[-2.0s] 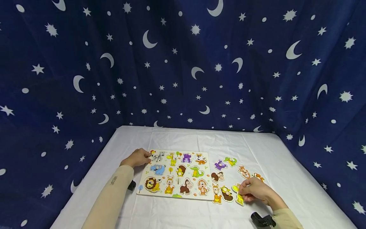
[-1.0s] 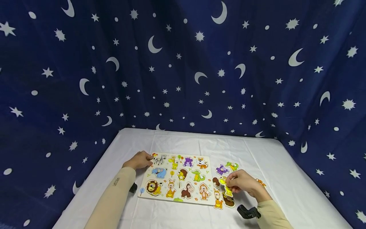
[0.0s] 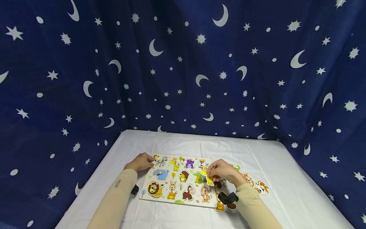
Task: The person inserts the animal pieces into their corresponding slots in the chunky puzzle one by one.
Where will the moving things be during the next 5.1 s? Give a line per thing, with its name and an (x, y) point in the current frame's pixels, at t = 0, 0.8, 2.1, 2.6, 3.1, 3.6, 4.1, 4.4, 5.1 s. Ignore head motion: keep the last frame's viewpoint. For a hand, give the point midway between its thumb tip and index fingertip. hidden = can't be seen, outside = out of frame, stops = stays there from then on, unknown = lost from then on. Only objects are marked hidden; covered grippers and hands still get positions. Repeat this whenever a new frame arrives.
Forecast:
yellow giraffe puzzle piece: (207, 176) (197, 173) (185, 170) (182, 169) (179, 167) (177, 166) stops
right hand: (211, 177) (201, 173) (189, 170) (186, 170) (183, 168) (180, 167) (179, 167) stops

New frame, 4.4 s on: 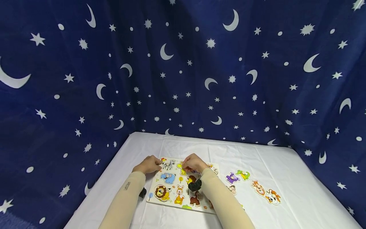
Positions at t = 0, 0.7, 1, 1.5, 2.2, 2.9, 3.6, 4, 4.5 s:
right hand: (186, 169) (185, 168) (179, 171) (166, 191) (163, 195) (163, 193) (163, 193) (164, 195) (164, 192)

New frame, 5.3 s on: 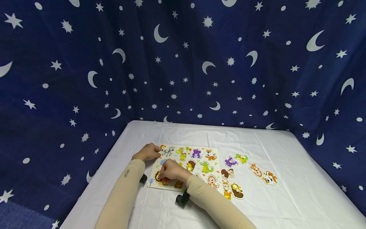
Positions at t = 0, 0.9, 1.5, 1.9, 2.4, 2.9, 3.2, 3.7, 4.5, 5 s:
purple hippo puzzle piece: (230, 162) (230, 162) (230, 162) (230, 162) (230, 162) (229, 162) (229, 163) (231, 161) (229, 156) (222, 153)
right hand: (163, 181) (167, 181) (192, 168) (214, 165) (235, 163) (237, 166) (237, 166) (238, 165) (234, 158) (225, 155)

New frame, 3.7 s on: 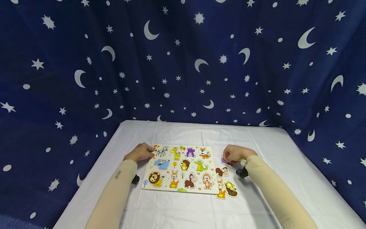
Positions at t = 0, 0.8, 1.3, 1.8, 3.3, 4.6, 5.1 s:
purple hippo puzzle piece: (225, 160) (222, 155) (215, 152) (208, 154) (192, 152) (189, 153) (189, 153)
right hand: (232, 164) (228, 156) (219, 153) (212, 154) (198, 152) (193, 153) (192, 153)

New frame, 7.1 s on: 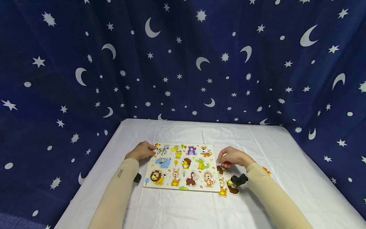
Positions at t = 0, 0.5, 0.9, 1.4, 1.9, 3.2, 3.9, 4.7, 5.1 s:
dark brown gorilla puzzle piece: (221, 169) (221, 169) (221, 170) (222, 170) (225, 169) (209, 172) (198, 176) (192, 180) (191, 180)
right hand: (223, 164) (228, 171) (226, 171) (227, 172) (231, 171) (214, 172) (203, 176) (196, 180) (195, 181)

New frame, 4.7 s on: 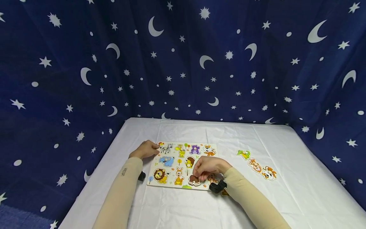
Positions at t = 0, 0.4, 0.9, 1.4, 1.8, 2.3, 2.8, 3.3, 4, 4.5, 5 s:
orange kangaroo puzzle piece: (225, 191) (225, 191) (225, 191) (225, 191) (225, 191) (225, 191) (226, 188) (227, 188) (230, 184) (223, 182) (213, 181)
right hand: (199, 180) (199, 180) (199, 180) (208, 179) (218, 184) (230, 187) (230, 189) (230, 189) (234, 187) (226, 184) (217, 183)

